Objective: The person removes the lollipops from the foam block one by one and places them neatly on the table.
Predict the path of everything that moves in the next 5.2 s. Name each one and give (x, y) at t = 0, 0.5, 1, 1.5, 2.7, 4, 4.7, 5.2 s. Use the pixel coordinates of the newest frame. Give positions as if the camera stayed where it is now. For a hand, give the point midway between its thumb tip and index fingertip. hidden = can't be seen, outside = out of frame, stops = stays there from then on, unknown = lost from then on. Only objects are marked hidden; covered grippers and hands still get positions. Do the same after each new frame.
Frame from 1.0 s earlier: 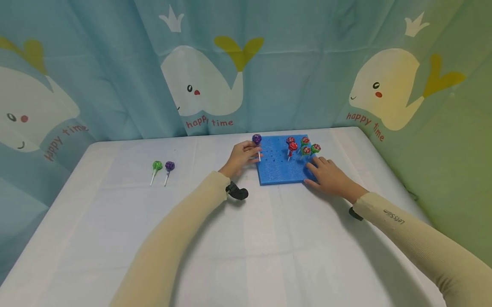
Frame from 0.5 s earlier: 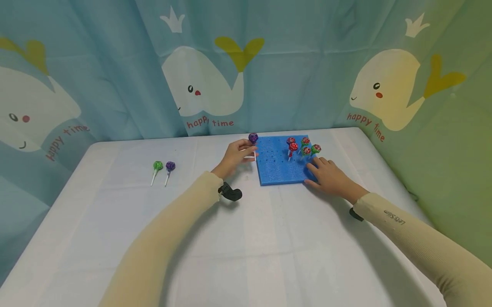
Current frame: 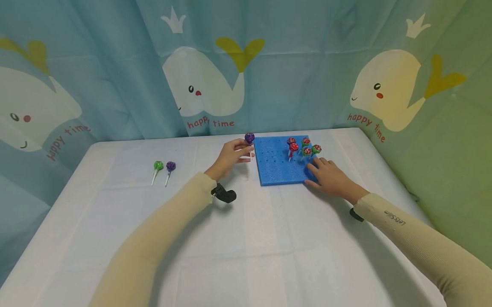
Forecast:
purple lollipop: (250, 140) (243, 141) (231, 141) (220, 142) (188, 146) (178, 165) (180, 168) (182, 168)
left hand: (252, 147) (244, 148) (233, 148) (222, 149) (188, 154) (175, 172) (177, 174) (178, 175)

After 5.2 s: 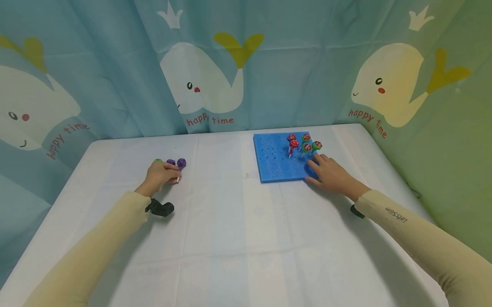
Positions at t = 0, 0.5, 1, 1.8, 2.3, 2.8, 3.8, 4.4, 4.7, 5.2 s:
left hand: (178, 173) (178, 174) (176, 172) (185, 164) (193, 162) (205, 160) (231, 157) (242, 153) (248, 150) (254, 146)

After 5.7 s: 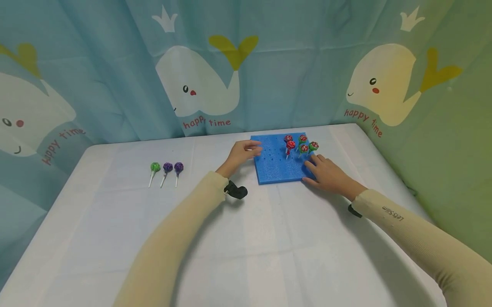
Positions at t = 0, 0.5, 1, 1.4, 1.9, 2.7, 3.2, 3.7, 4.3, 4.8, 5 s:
red lollipop: (290, 147) (290, 147) (290, 147) (290, 147) (290, 147) (290, 147) (289, 146) (283, 144) (277, 143) (275, 145) (271, 146)
left hand: (261, 147) (268, 147) (277, 148) (282, 149) (287, 148) (291, 148) (292, 148) (287, 144) (283, 144) (279, 148) (276, 149)

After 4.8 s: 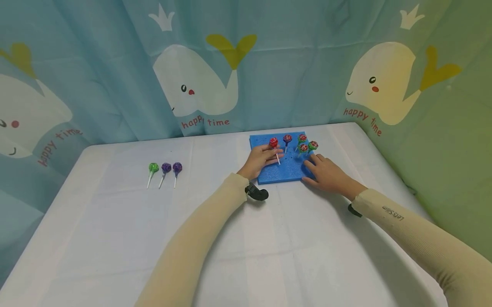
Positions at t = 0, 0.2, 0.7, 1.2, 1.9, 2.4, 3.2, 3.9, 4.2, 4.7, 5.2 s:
red lollipop: (274, 145) (270, 146) (258, 144) (243, 145) (225, 144) (208, 144) (174, 142) (143, 147) (136, 152) (134, 161) (137, 168)
left hand: (279, 148) (275, 149) (262, 149) (248, 150) (230, 151) (212, 150) (177, 148) (147, 154) (139, 158) (135, 168) (136, 174)

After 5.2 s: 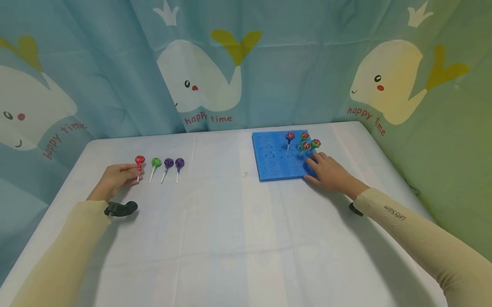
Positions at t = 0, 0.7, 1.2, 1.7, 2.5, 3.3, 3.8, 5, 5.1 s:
left hand: (139, 169) (140, 171) (139, 172) (138, 173) (137, 171) (138, 161) (152, 155) (178, 153) (181, 153)

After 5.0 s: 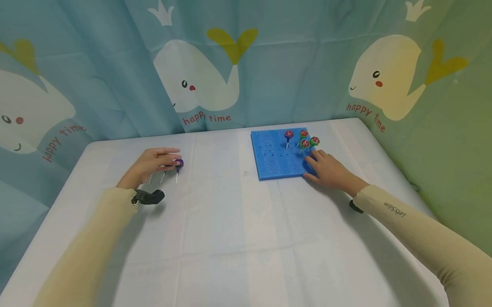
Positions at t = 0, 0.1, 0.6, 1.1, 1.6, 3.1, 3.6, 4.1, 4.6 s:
left hand: (177, 153) (179, 153) (194, 152) (206, 148) (221, 145) (277, 141) (294, 144) (305, 145) (305, 146)

